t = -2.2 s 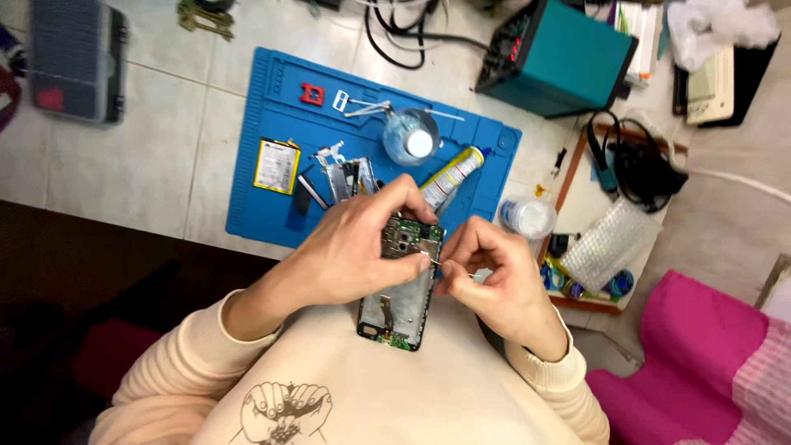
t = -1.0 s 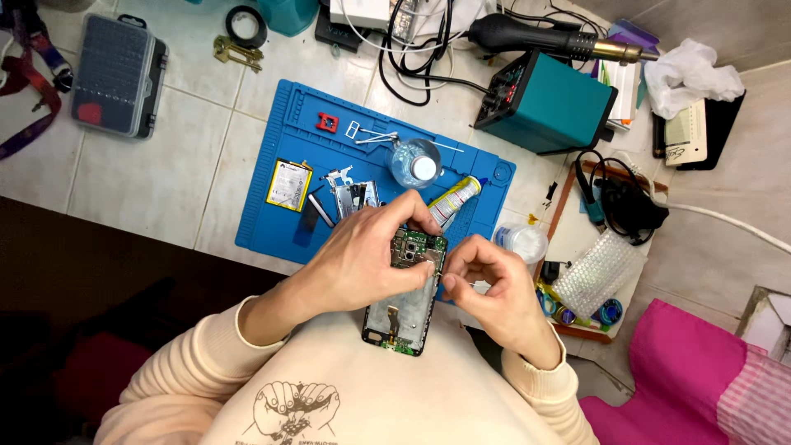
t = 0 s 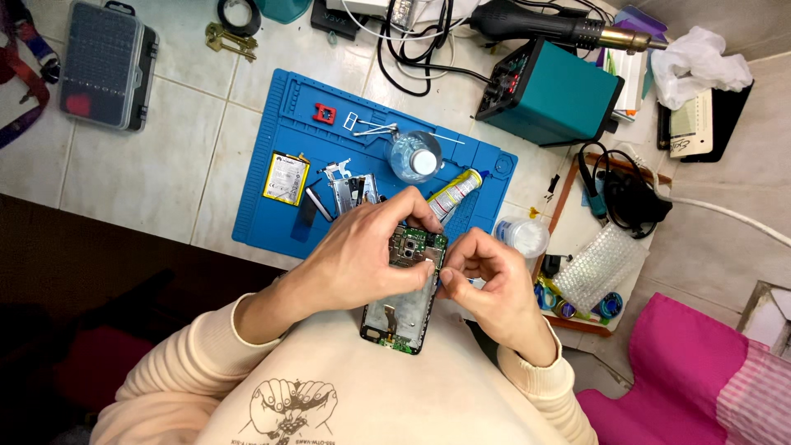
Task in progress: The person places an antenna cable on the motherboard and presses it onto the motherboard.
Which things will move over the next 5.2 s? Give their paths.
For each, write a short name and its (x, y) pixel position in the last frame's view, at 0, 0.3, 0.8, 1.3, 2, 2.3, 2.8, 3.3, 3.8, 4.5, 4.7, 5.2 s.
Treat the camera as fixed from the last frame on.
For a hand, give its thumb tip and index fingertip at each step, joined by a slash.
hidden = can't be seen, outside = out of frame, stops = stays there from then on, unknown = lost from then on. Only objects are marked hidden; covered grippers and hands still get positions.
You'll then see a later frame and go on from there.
right hand: (441, 270)/(450, 276) (439, 272)/(450, 278) (437, 277)/(449, 284) (436, 274)/(446, 276) (439, 274)/(446, 272) (437, 274)/(446, 272) (441, 273)/(449, 271) (440, 274)/(449, 272) (438, 275)/(447, 275) (439, 274)/(446, 259) stops

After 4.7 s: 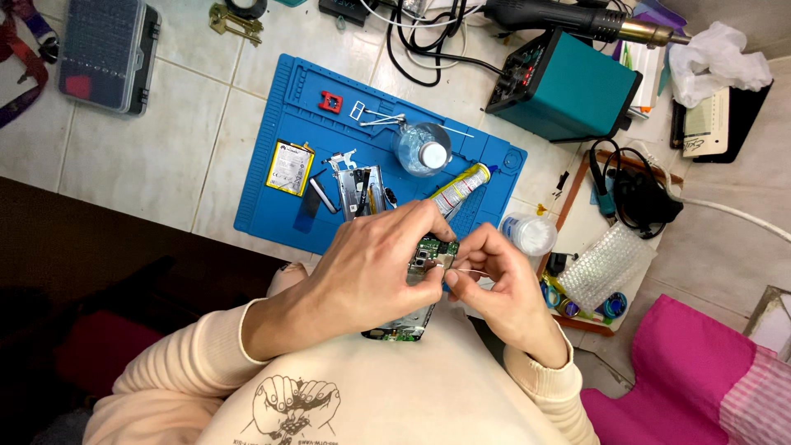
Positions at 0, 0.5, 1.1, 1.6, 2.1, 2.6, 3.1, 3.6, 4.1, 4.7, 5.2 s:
right hand: (447, 275)/(453, 259) (448, 278)/(454, 261) (450, 271)/(454, 266) (449, 272)/(453, 273) (457, 267)/(454, 274) (450, 267)/(454, 274) (449, 269)/(453, 269) (449, 267)/(455, 270) (448, 270)/(457, 275) (446, 270)/(461, 279) (449, 273)/(478, 272)

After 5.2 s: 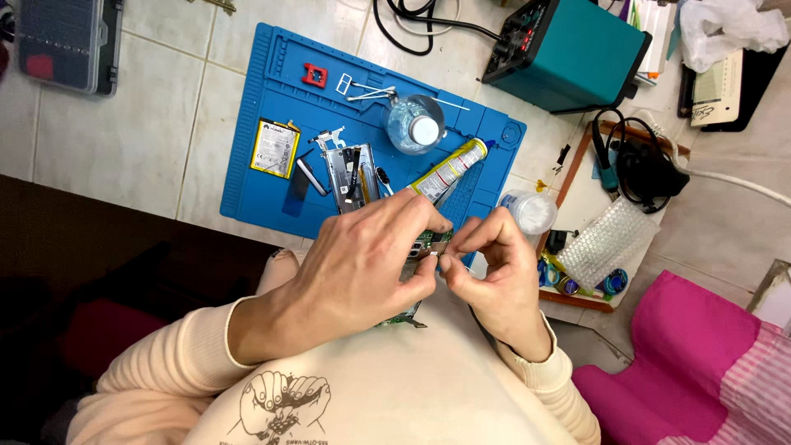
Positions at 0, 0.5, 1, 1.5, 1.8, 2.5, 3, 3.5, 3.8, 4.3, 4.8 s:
opened smartphone with exposed motherboard: (405, 276) (405, 274) (404, 270) (404, 272) (405, 275) (403, 274) (397, 300) (397, 307) (399, 303) (396, 300) (396, 297)
thin white antenna cable: (460, 257) (469, 266) (470, 267) (471, 264) (472, 265) (458, 269) (464, 296) (456, 295) (467, 288) (469, 281) (468, 281)
left hand: (426, 253)/(431, 233) (426, 250)/(431, 225) (424, 250)/(426, 222) (423, 252)/(430, 225) (423, 252)/(431, 229) (424, 254)/(427, 229) (413, 277)/(417, 235) (417, 282)/(425, 245) (419, 282)/(425, 244) (417, 270)/(424, 237) (415, 267)/(421, 232)
right hand: (442, 257)/(473, 255) (444, 257)/(456, 263) (441, 262)/(450, 262) (444, 260)/(455, 263) (444, 262)/(454, 265) (448, 271)/(451, 269) (473, 291)/(461, 297) (463, 292)/(455, 293) (446, 290)/(454, 289) (445, 280)/(450, 280) (438, 279)/(452, 281)

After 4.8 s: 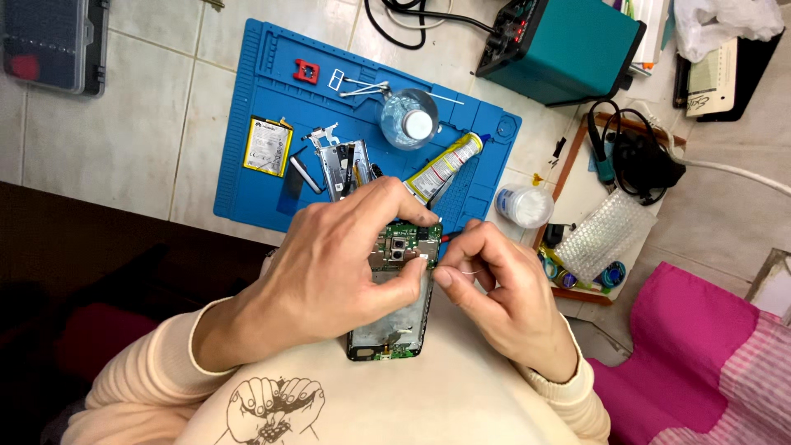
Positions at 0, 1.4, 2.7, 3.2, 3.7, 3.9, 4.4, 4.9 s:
left hand: (413, 259)/(419, 224) (419, 263)/(428, 229) (420, 271)/(422, 233) (410, 264)/(422, 233) (412, 264)/(423, 238) stops

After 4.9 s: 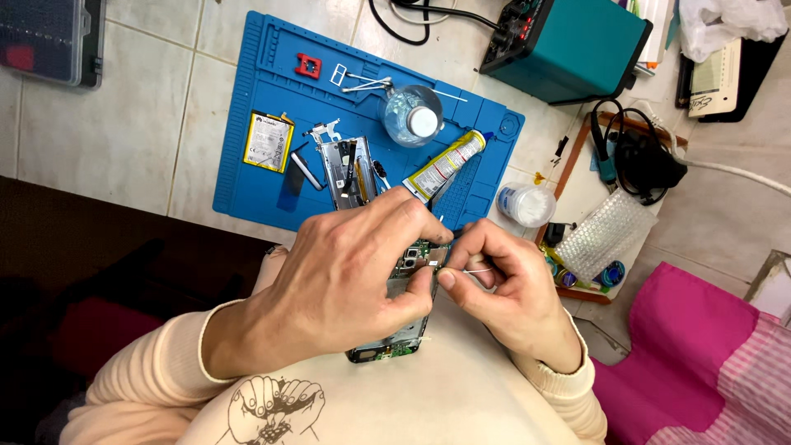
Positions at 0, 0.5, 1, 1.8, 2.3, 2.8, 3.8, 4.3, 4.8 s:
opened smartphone with exposed motherboard: (397, 298) (398, 301) (405, 301) (402, 296) (397, 298) (378, 318) (299, 277) (363, 292) (397, 311)
thin white antenna cable: (473, 271) (468, 265) (472, 269) (473, 273) (464, 276) (451, 297) (383, 236) (425, 258) (465, 280)
left hand: (419, 262)/(433, 238) (419, 265)/(434, 248) (429, 270)/(440, 256) (424, 265)/(436, 243) (415, 272)/(440, 253) (417, 299)/(416, 293) (332, 226)/(344, 219) (411, 253)/(417, 244) (437, 276)/(438, 272)
right hand: (443, 274)/(461, 276) (441, 270)/(455, 262) (447, 277)/(466, 266) (448, 276)/(465, 275) (465, 279)/(477, 266) (439, 298)/(465, 283) (394, 249)/(393, 235) (427, 264)/(436, 287) (451, 283)/(457, 279)

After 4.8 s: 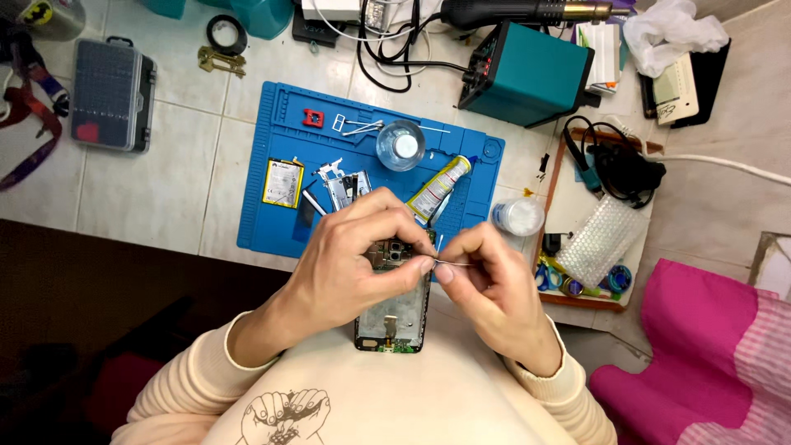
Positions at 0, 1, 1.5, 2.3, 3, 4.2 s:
opened smartphone with exposed motherboard: (394, 290) (389, 275) (388, 267) (391, 262) stops
thin white antenna cable: (452, 262) (441, 274) (459, 266) (454, 259) stops
left hand: (426, 258)/(426, 254) (416, 253)/(426, 246) (418, 249)/(422, 200) (420, 234)/(424, 210) (420, 231)/(425, 208) (412, 241)/(424, 217)
right hand: (442, 268)/(449, 267) (441, 271)/(450, 271) (433, 269)/(441, 273) (428, 251)/(440, 258) stops

